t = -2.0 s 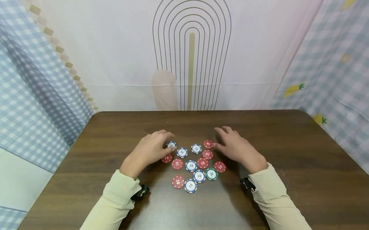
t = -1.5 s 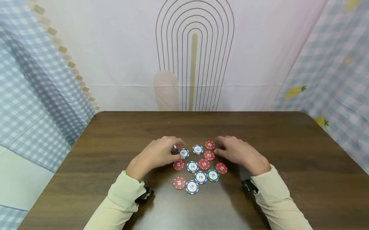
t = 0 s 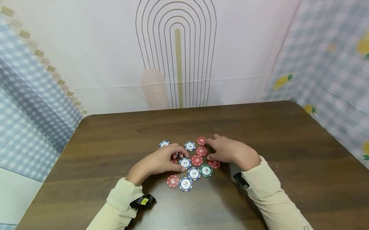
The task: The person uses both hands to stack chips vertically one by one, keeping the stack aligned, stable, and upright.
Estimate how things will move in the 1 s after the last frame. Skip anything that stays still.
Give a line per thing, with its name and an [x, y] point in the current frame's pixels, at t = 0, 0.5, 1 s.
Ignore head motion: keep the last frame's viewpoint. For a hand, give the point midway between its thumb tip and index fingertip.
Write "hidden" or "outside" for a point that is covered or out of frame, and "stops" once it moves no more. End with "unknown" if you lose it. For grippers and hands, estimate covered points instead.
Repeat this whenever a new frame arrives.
right hand: [206, 150] [196, 155] [195, 163]

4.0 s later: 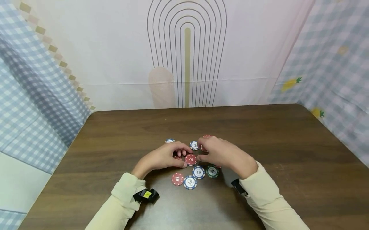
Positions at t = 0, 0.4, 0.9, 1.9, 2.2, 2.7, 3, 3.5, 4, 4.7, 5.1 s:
red poker chip: hidden [219, 163] [216, 163] [213, 155] [210, 153] [197, 151] [189, 157] [189, 159] stops
right hand: [200, 154] [216, 156] [214, 160] [212, 155] [211, 154] [198, 153] [193, 157] [190, 158] [190, 159] [191, 158] [202, 148]

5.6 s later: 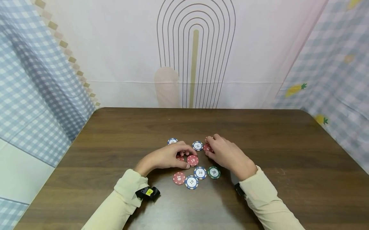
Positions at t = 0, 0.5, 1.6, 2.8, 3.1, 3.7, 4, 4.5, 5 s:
red poker chip: [207, 148] [208, 149] [210, 150] [191, 158] stops
right hand: [208, 148] [207, 149] [212, 151] [194, 159] [194, 159] [197, 158] [201, 157] [205, 164] [203, 171]

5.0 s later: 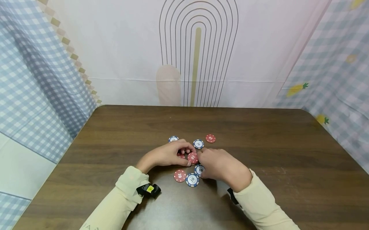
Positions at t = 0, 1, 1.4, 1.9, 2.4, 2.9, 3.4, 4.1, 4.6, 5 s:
blue and white poker chip: [199, 170] [202, 168] [201, 161] [197, 156] [194, 157] stops
right hand: [203, 169] [204, 169] [203, 161] [201, 159] [198, 159] [196, 158] [202, 148] [213, 133] [212, 136] [210, 139]

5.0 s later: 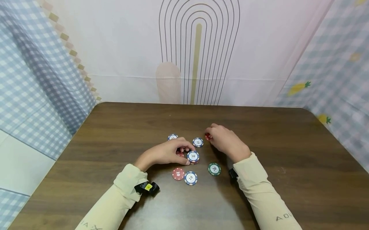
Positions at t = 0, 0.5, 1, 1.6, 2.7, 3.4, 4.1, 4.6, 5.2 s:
red poker chip: [209, 136] [211, 139] [216, 140] [210, 138] [191, 154] stops
right hand: [210, 137] [213, 141] [218, 143] [212, 142] [193, 155] [191, 155] [194, 150] [200, 142] [196, 142]

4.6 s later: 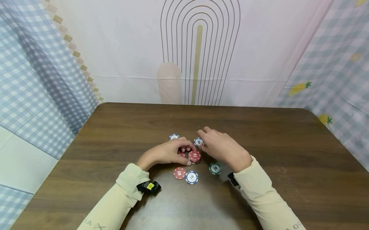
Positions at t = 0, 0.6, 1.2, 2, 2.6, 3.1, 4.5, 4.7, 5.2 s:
blue and white poker chip: [198, 142] [198, 142] [199, 143] [203, 145] [205, 140] [199, 139] [192, 156] stops
right hand: [202, 142] [198, 142] [200, 144] [204, 146] [207, 143] [203, 142] [195, 158] [195, 158] [194, 155]

